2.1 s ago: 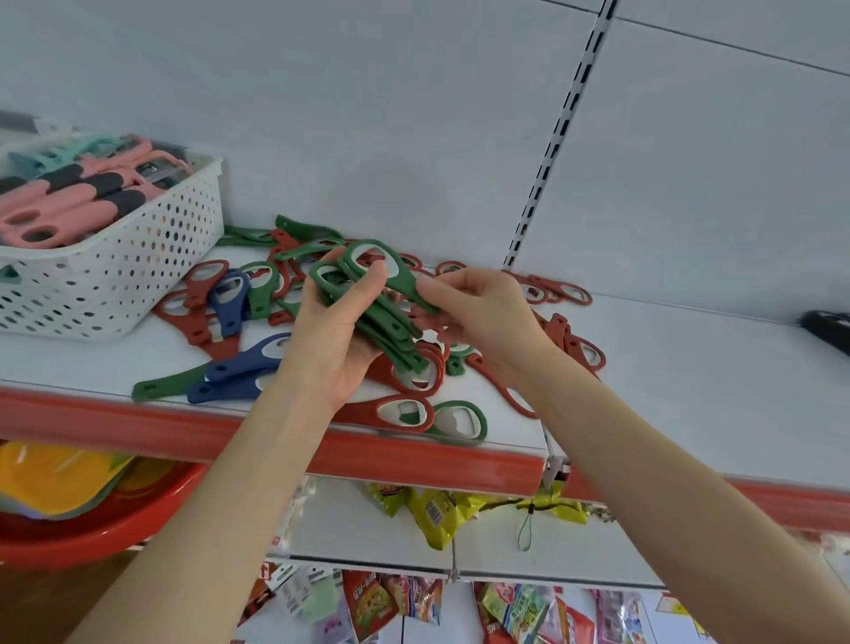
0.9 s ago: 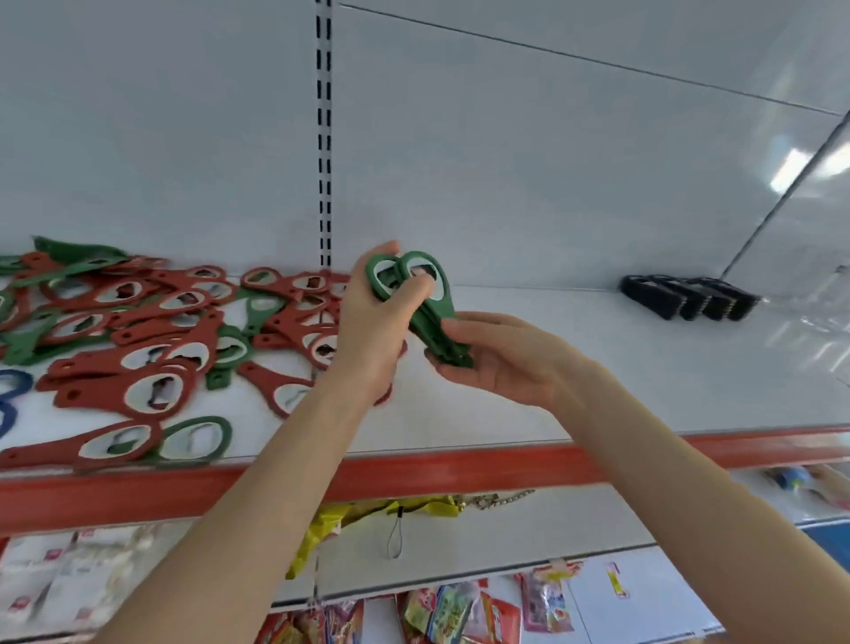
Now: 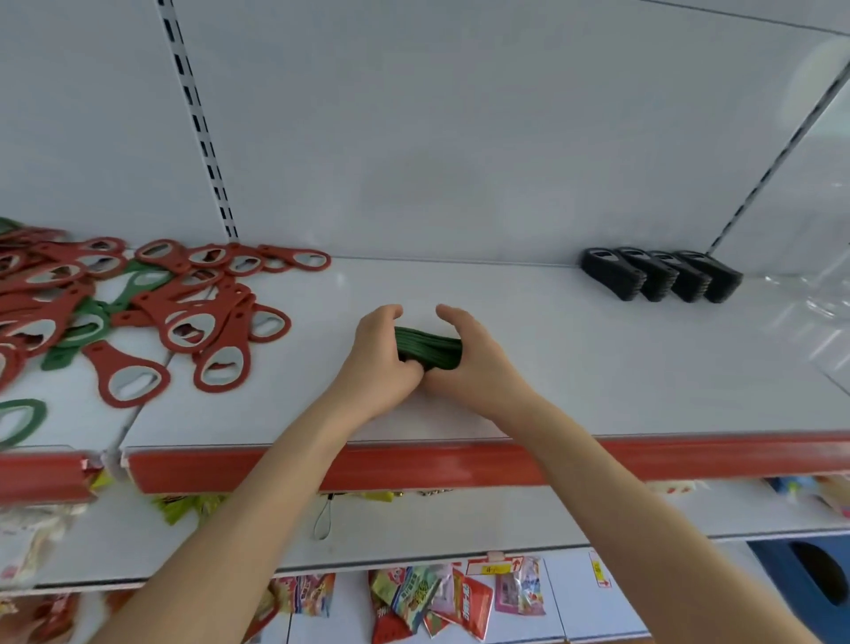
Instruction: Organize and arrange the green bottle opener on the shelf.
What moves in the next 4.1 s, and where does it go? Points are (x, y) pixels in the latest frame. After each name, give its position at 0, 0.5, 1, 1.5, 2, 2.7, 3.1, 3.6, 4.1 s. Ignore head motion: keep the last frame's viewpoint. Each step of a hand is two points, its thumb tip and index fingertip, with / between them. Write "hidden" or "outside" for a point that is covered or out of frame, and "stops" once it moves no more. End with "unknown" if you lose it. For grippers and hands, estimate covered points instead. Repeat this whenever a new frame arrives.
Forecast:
stack of green bottle openers: (428, 348) (432, 341) (428, 344) (427, 314) (469, 305) (572, 276) (574, 277) (574, 276) (572, 264)
left hand: (415, 352)/(397, 294) (411, 339)/(400, 291) (395, 337)/(405, 297) (409, 260)/(418, 269) (463, 269)/(469, 272) (481, 328)/(462, 321) (493, 324)/(461, 323) (488, 324)/(463, 319) (485, 325)/(465, 315)
right hand: (423, 364)/(435, 300) (435, 354)/(441, 324) (439, 357)/(436, 320) (442, 318)/(423, 332) (461, 325)/(464, 279) (581, 290)/(585, 269) (587, 277)/(586, 269) (581, 294)/(582, 265) (582, 283)/(590, 267)

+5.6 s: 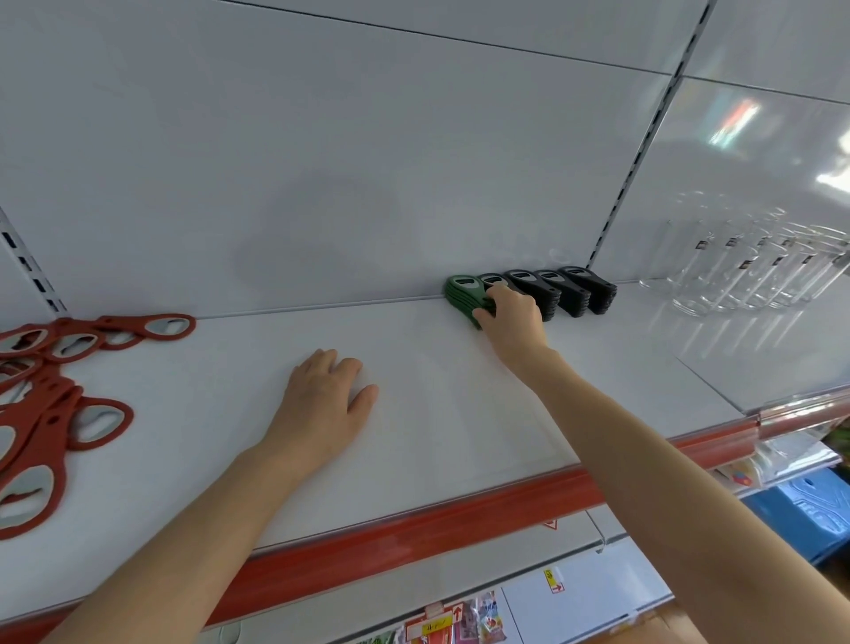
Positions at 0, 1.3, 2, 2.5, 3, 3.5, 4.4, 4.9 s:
left hand: (371, 378)/(357, 358) (370, 379)/(356, 359) (380, 379)/(356, 368) (264, 398)/(254, 374) outside outside outside outside
right hand: (480, 307)/(490, 307) (489, 304)/(500, 320) (481, 301)/(490, 314) (303, 317)/(305, 304) outside outside outside outside

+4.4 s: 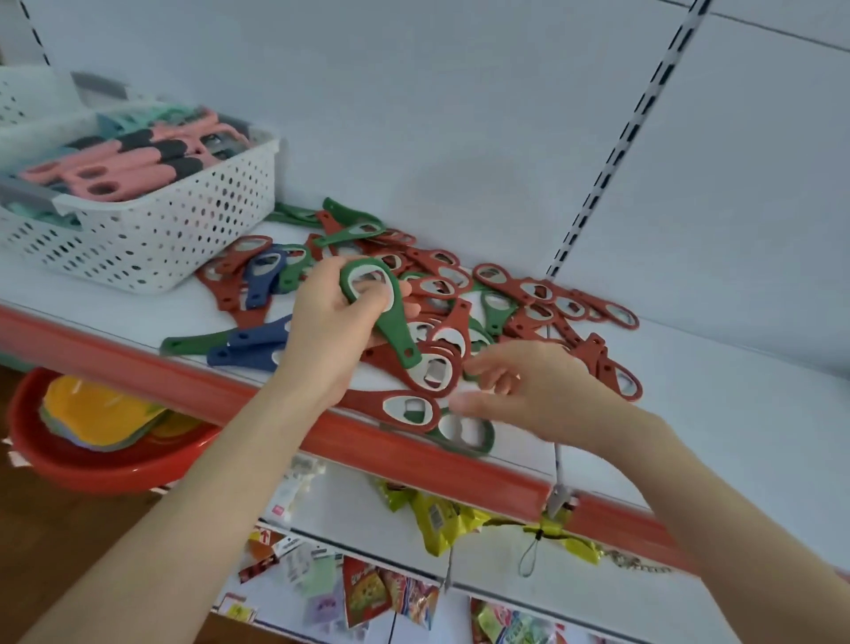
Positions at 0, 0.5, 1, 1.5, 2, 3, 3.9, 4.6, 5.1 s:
stack of green bottle openers: (380, 305) (428, 323) (396, 308) (389, 293) (428, 307) (401, 288) (393, 292) (396, 289) (399, 296)
green bottle opener: (461, 430) (501, 378) hidden hidden hidden hidden hidden hidden hidden
green bottle opener: hidden hidden (488, 340) (517, 296) hidden hidden hidden hidden hidden
left hand: (382, 288)/(384, 263) (487, 287)/(466, 272) (425, 286)/(433, 246) (416, 249)/(428, 234) (454, 289)/(469, 268) (414, 262)/(410, 227) (411, 267)/(410, 230) (412, 263)/(420, 245) (412, 268)/(419, 247)
right hand: (443, 401)/(455, 381) (499, 340)/(509, 341) (452, 371)/(476, 349) (530, 265)/(533, 298) (480, 293)/(504, 309) (475, 311)/(472, 296) (458, 323)/(473, 325) (488, 278)/(481, 267) (508, 304)/(482, 296)

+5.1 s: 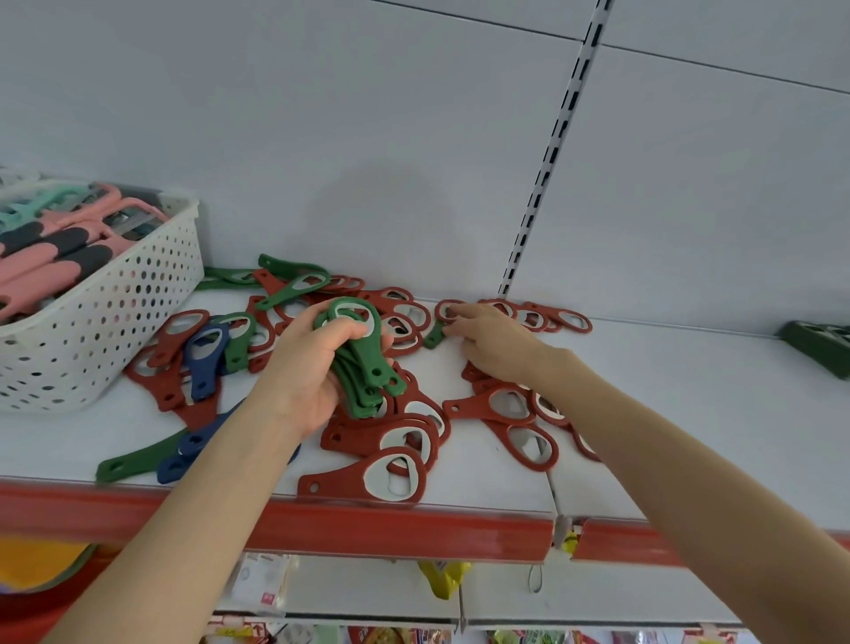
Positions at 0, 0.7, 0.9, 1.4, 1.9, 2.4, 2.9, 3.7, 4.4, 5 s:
stack of green bottle openers: (361, 355) (357, 354) (359, 355) (217, 356) outside outside (166, 382) (593, 352) (706, 422) (719, 426)
green bottle opener: (437, 332) (464, 326) (456, 311) hidden hidden hidden hidden hidden hidden hidden
green bottle opener: (139, 459) (139, 459) (139, 459) (133, 462) (128, 464) (160, 406) (151, 321) hidden hidden hidden
left hand: (370, 324)/(373, 299) (339, 284)/(361, 273) (340, 282)/(362, 276) (227, 316)/(196, 280) outside outside (83, 278)/(151, 288) (622, 339)/(579, 306) (712, 420)/(677, 366) (716, 421)/(689, 367)
right hand: (470, 335)/(442, 329) (471, 343)/(482, 339) (479, 322)/(474, 319) (266, 343)/(249, 340) (92, 470)/(87, 444) (139, 417)/(115, 391) (208, 333)/(196, 321) (621, 389)/(608, 354) (718, 448)/(714, 384) (732, 439)/(712, 397)

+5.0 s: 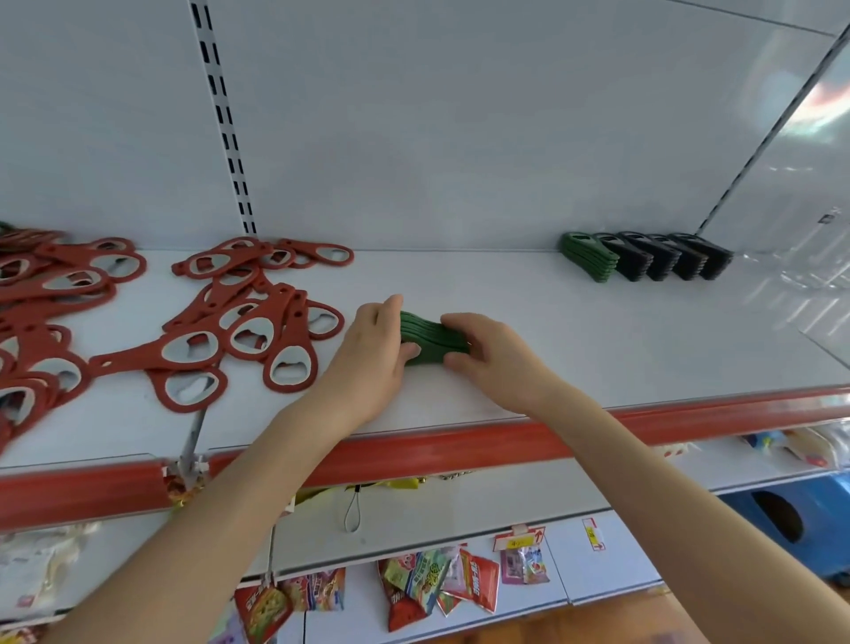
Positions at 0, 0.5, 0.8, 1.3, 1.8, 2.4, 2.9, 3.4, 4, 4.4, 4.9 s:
stack of green bottle openers: (433, 339) (401, 337) (382, 323) (437, 317) (534, 284) (562, 259) (561, 256) stops
left hand: (417, 333)/(400, 283) (396, 322)/(406, 309) (357, 265)/(375, 278) (418, 271)/(436, 256) (521, 240)/(525, 254) (502, 300)/(465, 299) (509, 303)/(467, 296) stops
right hand: (445, 350)/(438, 311) (430, 350)/(413, 326) (408, 330)/(391, 327) (429, 323)/(441, 317) (532, 303)/(538, 295) (574, 273)/(585, 274) (572, 279)/(593, 277) (564, 271)/(581, 264) (574, 266)/(588, 269) (584, 259)/(598, 271) (572, 273)/(589, 270)

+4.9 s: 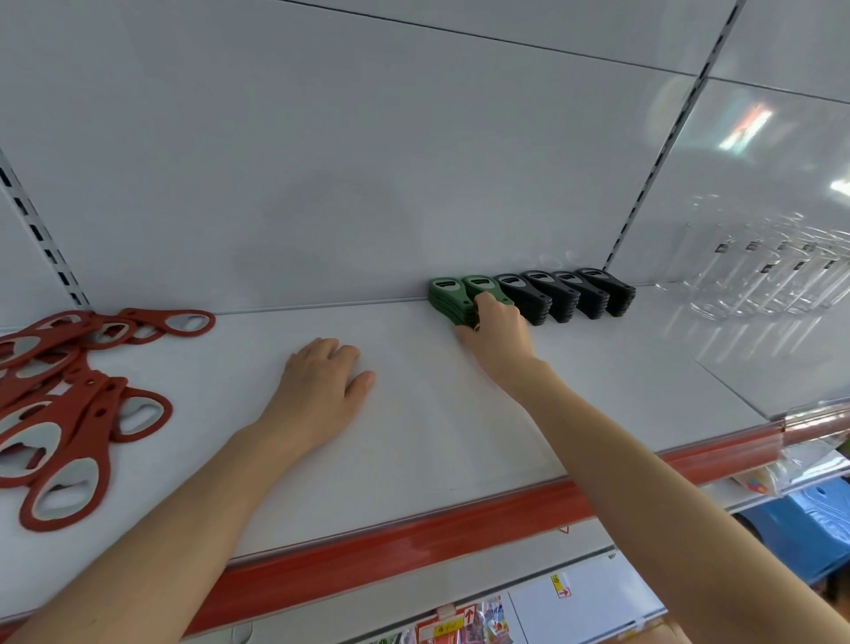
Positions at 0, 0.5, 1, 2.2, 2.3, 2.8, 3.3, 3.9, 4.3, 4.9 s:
left hand: (372, 374)/(350, 354) (372, 375)/(352, 356) (372, 373)/(351, 353) outside outside outside outside outside outside outside
right hand: (464, 324)/(480, 320) (467, 325)/(481, 326) (464, 304)/(482, 322) outside outside outside outside outside outside outside

